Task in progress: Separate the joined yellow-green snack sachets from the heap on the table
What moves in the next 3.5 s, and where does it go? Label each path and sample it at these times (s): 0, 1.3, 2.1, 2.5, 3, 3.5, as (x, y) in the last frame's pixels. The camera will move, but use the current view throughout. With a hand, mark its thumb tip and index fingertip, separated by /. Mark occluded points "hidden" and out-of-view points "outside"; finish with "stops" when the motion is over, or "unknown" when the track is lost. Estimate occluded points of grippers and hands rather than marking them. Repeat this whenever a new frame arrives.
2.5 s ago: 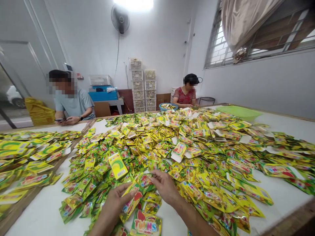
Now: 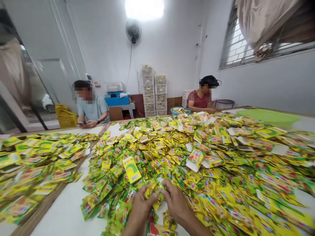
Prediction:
yellow-green snack carton: (131, 169) (131, 169) (133, 168) (134, 179) (152, 201) (154, 201)
left hand: (159, 191)/(156, 187) (151, 186)/(149, 192) (137, 164)/(123, 161) (134, 181)/(134, 171) (153, 194)/(153, 190) (159, 203)/(157, 196)
right hand: (161, 189)/(162, 191) (163, 185)/(169, 194) (165, 183)/(169, 186) (165, 184)/(169, 188) (164, 181)/(167, 181) (162, 192)/(163, 187)

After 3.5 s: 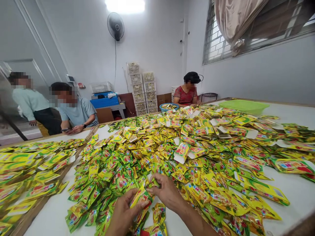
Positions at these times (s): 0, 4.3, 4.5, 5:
yellow snack carton with white flap: (182, 152) (134, 208) (137, 216) (132, 201)
left hand: (146, 200)/(145, 193) (129, 202)/(133, 195) (132, 206)/(136, 199) (131, 206)/(134, 199)
right hand: (149, 188)/(150, 183) (131, 217)/(130, 208) (137, 195)/(140, 194) (143, 191)/(145, 195)

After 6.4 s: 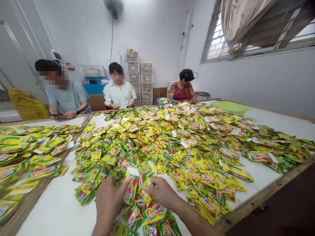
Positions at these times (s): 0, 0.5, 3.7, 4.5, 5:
yellow snack carton with white flap: (130, 187) (137, 184) hidden hidden (139, 186)
left hand: (131, 179)/(120, 182) (136, 185)/(134, 180) unknown
right hand: (142, 191)/(152, 193) (162, 167)/(160, 167) unknown

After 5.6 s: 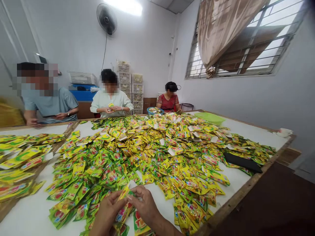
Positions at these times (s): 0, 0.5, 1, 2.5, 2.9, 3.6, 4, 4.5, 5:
yellow snack carton with white flap: (124, 205) (124, 199) (126, 203) (126, 194) (126, 193) (126, 192) (121, 190) (110, 190) (112, 189)
left hand: (130, 198)/(128, 193) (128, 193)/(128, 188) (127, 192)/(129, 186) (125, 190)/(127, 184) (123, 190)/(126, 183) (125, 190)/(127, 183) (119, 187)/(121, 183) (110, 185)/(110, 185) (111, 186)/(112, 183)
right hand: (128, 198)/(126, 198) (133, 191)/(131, 188) (133, 194)/(132, 188) (133, 188)/(132, 181) (132, 189)/(132, 186) (133, 186)/(135, 182) (138, 182)/(139, 177) (139, 164)/(137, 160) (140, 161)/(137, 160)

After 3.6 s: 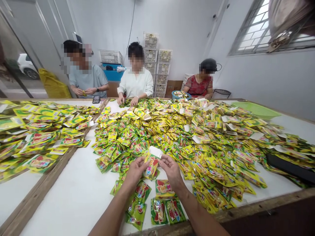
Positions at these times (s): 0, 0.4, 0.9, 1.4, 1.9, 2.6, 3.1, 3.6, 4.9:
yellow snack carton with white flap: (152, 164) (148, 161) (139, 159) (141, 158) (143, 160) (145, 162) (141, 159) (142, 161) (145, 163)
left hand: (152, 162)/(153, 157) (147, 158)/(148, 156) (139, 155)/(139, 155) (140, 155)/(140, 154) (142, 157)/(142, 155) (145, 158)/(145, 156) (140, 156)/(140, 154) (143, 157)/(143, 156) (144, 158)/(145, 157)
right hand: (159, 161)/(160, 158) (164, 158)/(164, 155) (163, 144)/(161, 140) (164, 141)/(161, 141) (169, 159)/(167, 150) (168, 153)/(166, 153) (149, 169)/(148, 156) (163, 155)/(162, 154) (170, 155)/(172, 158)

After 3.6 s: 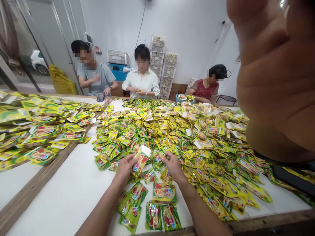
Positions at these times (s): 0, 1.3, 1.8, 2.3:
yellow snack carton with white flap: (140, 161) (143, 163) (130, 160) hidden
left hand: (142, 157)/(142, 156) (143, 158)/(144, 157) (129, 154)/(126, 154) (121, 145)/(119, 145)
right hand: (162, 156)/(161, 155) (169, 158)/(171, 160) (166, 157)/(168, 156) (168, 153)/(171, 151)

